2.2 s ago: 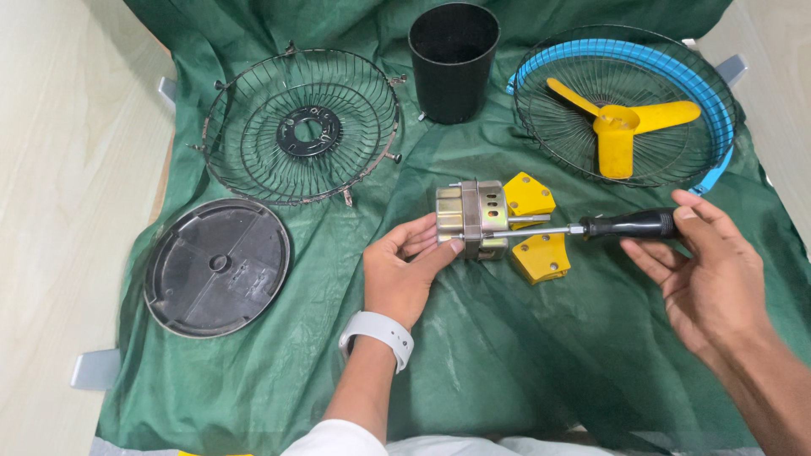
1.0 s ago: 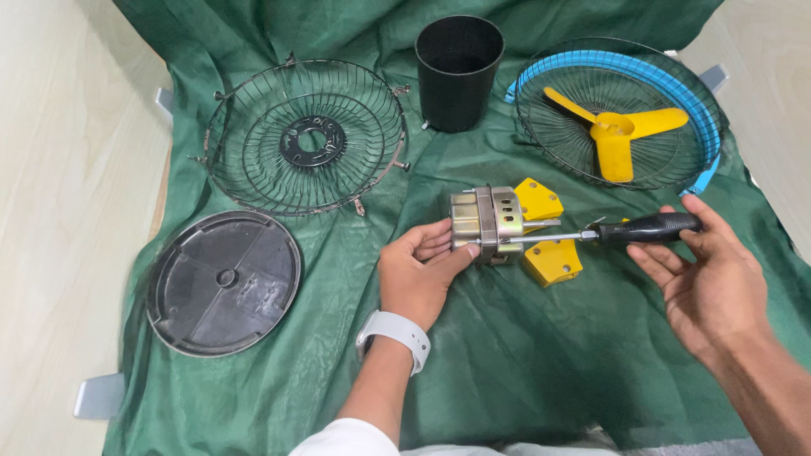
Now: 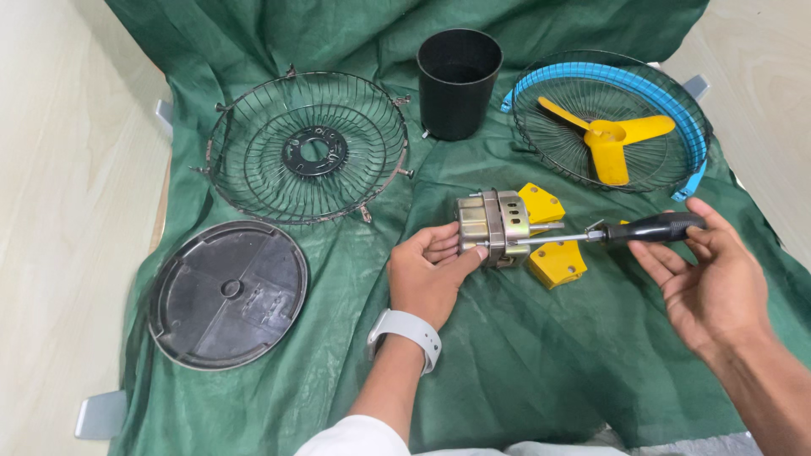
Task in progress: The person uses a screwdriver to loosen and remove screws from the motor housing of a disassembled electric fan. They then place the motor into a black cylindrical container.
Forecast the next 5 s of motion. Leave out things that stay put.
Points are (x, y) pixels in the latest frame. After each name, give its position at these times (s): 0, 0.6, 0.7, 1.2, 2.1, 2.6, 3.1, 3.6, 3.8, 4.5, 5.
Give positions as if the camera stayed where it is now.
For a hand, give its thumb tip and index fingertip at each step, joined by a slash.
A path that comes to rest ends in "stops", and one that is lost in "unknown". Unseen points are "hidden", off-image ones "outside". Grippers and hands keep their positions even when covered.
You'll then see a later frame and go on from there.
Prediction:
black-handled screwdriver: (621, 232) (622, 239) (620, 237) (614, 238) (610, 229) stops
left hand: (481, 251)/(461, 225) (482, 254)/(462, 228) (483, 254)/(461, 228) (483, 255)/(462, 230) (486, 251)/(459, 226) (486, 253)/(455, 202) (485, 256)/(469, 200) (485, 253)/(466, 195) (484, 251)/(465, 196) stops
right hand: (697, 233)/(691, 205) (697, 228)/(690, 208) (696, 227)/(690, 209) (689, 231)/(677, 205) (683, 220)/(679, 201) (679, 219)/(676, 198) (675, 208)/(673, 189) (673, 207)/(673, 188) (680, 218)/(673, 185) (679, 209)/(673, 200) (691, 210)/(671, 210)

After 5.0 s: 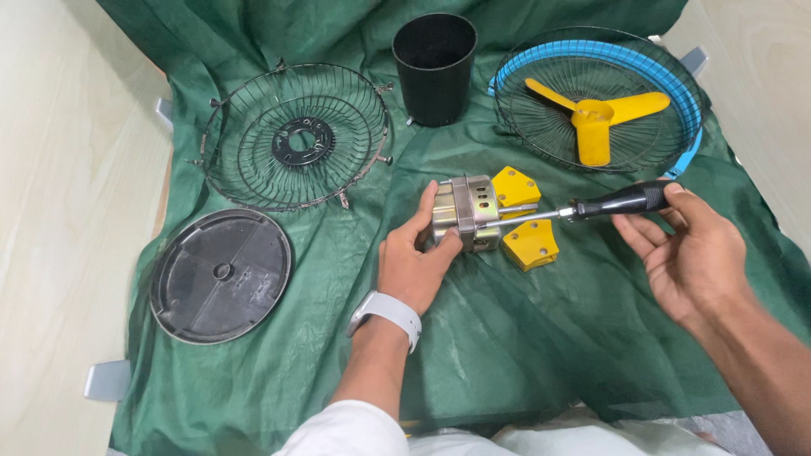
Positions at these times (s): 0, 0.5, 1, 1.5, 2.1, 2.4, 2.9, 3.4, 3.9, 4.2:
right hand: (675, 187)/(656, 187) (668, 193)/(668, 169) (671, 193)/(667, 171) (666, 194)/(666, 171) (661, 191)/(669, 178) (670, 196)/(664, 174) (667, 186)/(661, 183) (660, 190)/(664, 172) (668, 185)/(658, 185) (663, 192)/(657, 186)

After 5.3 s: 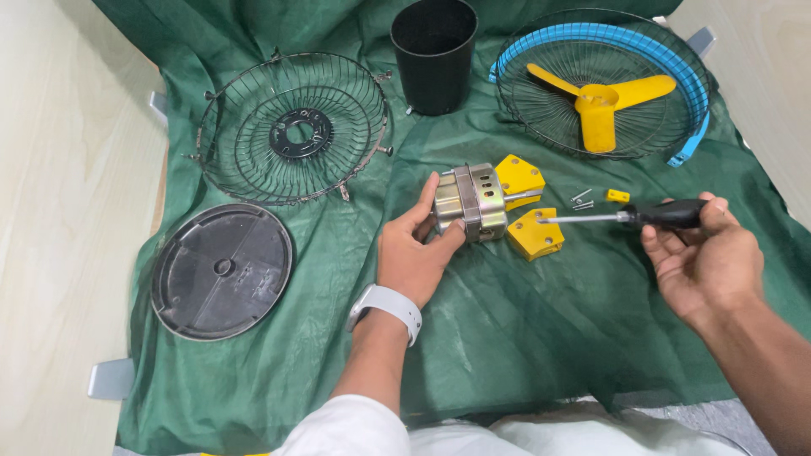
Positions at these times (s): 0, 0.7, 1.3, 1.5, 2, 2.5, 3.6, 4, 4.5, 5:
black-handled screwdriver: (636, 217) (598, 246) (591, 256) (576, 260) stops
metal fan motor: (470, 203) (472, 201) (472, 206) (470, 207) (474, 206) (474, 206) (469, 205) (473, 204) (455, 200) (448, 185)
left hand: (461, 226)/(438, 175) (462, 225)/(437, 174) (461, 230)/(436, 177) (467, 238)/(423, 180) (457, 245)/(411, 214) (410, 246)/(412, 233) (495, 199)/(421, 182) (487, 197)/(429, 185) (455, 191)/(436, 194) (416, 182)/(435, 184)
right hand: (719, 197)/(700, 195) (644, 203)/(648, 202) (634, 214)/(652, 211) (644, 206)/(657, 207) (602, 203)/(605, 190) (554, 205)/(553, 195) (548, 216)/(558, 190) (548, 210)/(546, 193) (528, 181)/(516, 169) (489, 171)/(493, 149)

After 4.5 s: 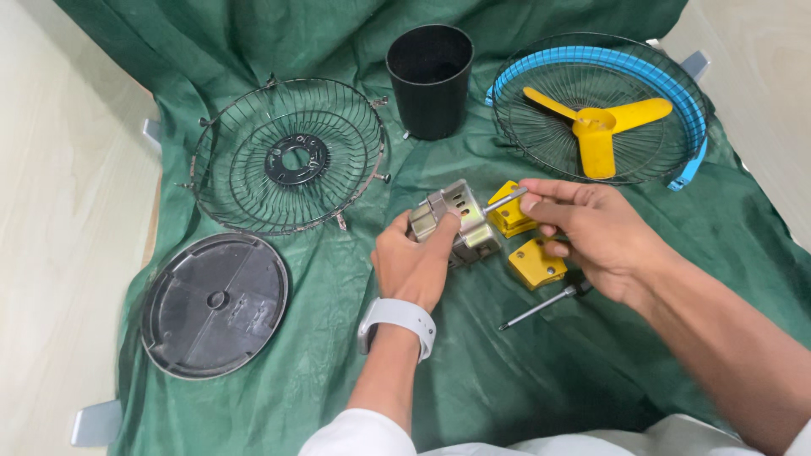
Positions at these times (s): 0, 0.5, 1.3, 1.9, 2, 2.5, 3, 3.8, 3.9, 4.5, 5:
black-handled screwdriver: (573, 290) (573, 290) (573, 290) (573, 290) (573, 290) (573, 290) (573, 290) (573, 290) (573, 290) (600, 280) (607, 277)
metal fan motor: (454, 223) (447, 208) (428, 207) (427, 219) (428, 220) (430, 220) (433, 220) (432, 221) (431, 221) stops
yellow plastic bracket: (511, 210) (511, 210) (511, 210) (511, 210) (511, 210) (511, 210) (511, 210) (530, 203) (529, 201) (547, 193) (551, 196)
yellow plastic bracket: (536, 263) (536, 263) (536, 263) (536, 263) (536, 263) (536, 263) (536, 263) (571, 247) (569, 247) (578, 243) (586, 245)
left hand: (454, 215)/(435, 216) (415, 206)/(434, 206) (386, 215)/(416, 205) (387, 224)/(419, 215) (388, 225)/(419, 217) (386, 222)/(418, 217) (389, 221)/(420, 217) (389, 221)/(419, 214) (387, 221)/(418, 215) (388, 222)/(415, 219) (382, 225)/(411, 218)
right hand: (526, 205)/(514, 191) (489, 196)/(491, 172) (502, 209)/(477, 206) (491, 234)/(485, 210) (491, 235)/(487, 210) (496, 231)/(487, 207) (484, 270)/(483, 229) (503, 250)/(498, 222) (494, 247)/(493, 214) (493, 235)/(503, 191) (493, 250)/(503, 203)

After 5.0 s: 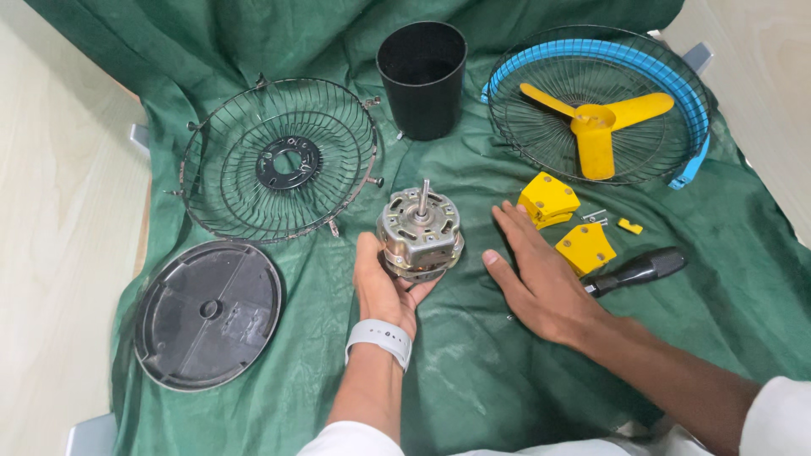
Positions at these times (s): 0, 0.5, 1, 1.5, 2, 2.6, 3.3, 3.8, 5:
black-handled screwdriver: (608, 281) (610, 283) (564, 306) stops
metal fan motor: (421, 232) (405, 242) (421, 236) (424, 229) (441, 221) (470, 209) (508, 192) (506, 187) (484, 197)
black cylindrical container: (422, 79) (422, 79) (422, 79) (422, 79) (422, 79) (422, 79) (430, 73) (431, 73) (410, 151)
yellow plastic bracket: (549, 200) (552, 198) (557, 196) (568, 198) stops
yellow plastic bracket: (585, 248) (594, 252) (603, 249) stops
left hand: (375, 234)/(405, 224) (360, 247)/(390, 234) (375, 239)/(405, 230) (379, 230)/(411, 222) (393, 223)/(429, 217) (420, 203)/(458, 201) (403, 82)/(396, 127) (408, 70)/(402, 101) (419, 179)/(419, 187)
right hand: (490, 257)/(500, 208) (494, 255)/(507, 208) (488, 225)/(506, 177) (498, 219)/(519, 177) (446, 280)/(464, 175) (459, 257)/(481, 164) (487, 232)/(523, 156) (486, 224)/(517, 152) (459, 246)/(507, 140)

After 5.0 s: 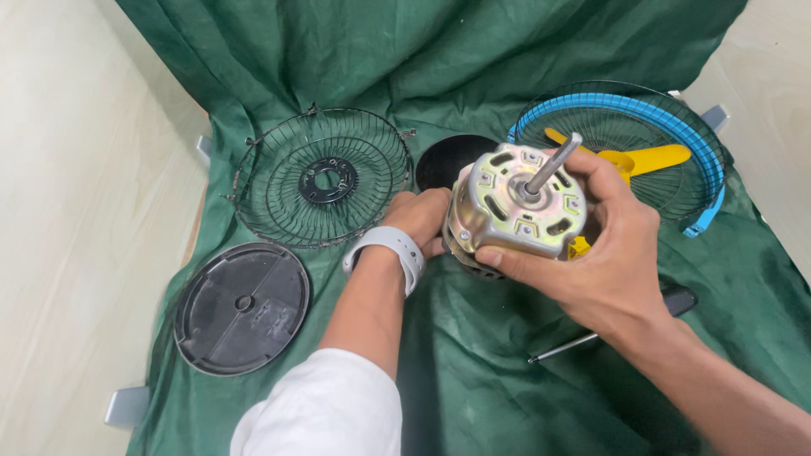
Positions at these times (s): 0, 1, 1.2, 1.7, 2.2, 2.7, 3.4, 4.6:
metal fan motor: (517, 209) (487, 190) (485, 198) (488, 200) (485, 200) (483, 202) stops
black cylindrical container: (449, 167) (455, 239) (453, 243) (458, 244) (459, 243) (461, 241) (462, 232) (479, 244)
left hand: (453, 196)/(451, 205) (486, 266)/(423, 180) (500, 270)/(440, 167) (497, 261)/(450, 171) (499, 261)/(442, 172) (500, 260)/(448, 170) (509, 243)/(466, 177) (447, 196)/(458, 177)
right hand: (490, 251)/(542, 159) (464, 221)/(512, 152) (460, 230)/(508, 163) (465, 234)/(508, 164) (463, 230)/(497, 160) (461, 237)/(486, 167) (499, 209)/(499, 169) (480, 210)/(477, 190)

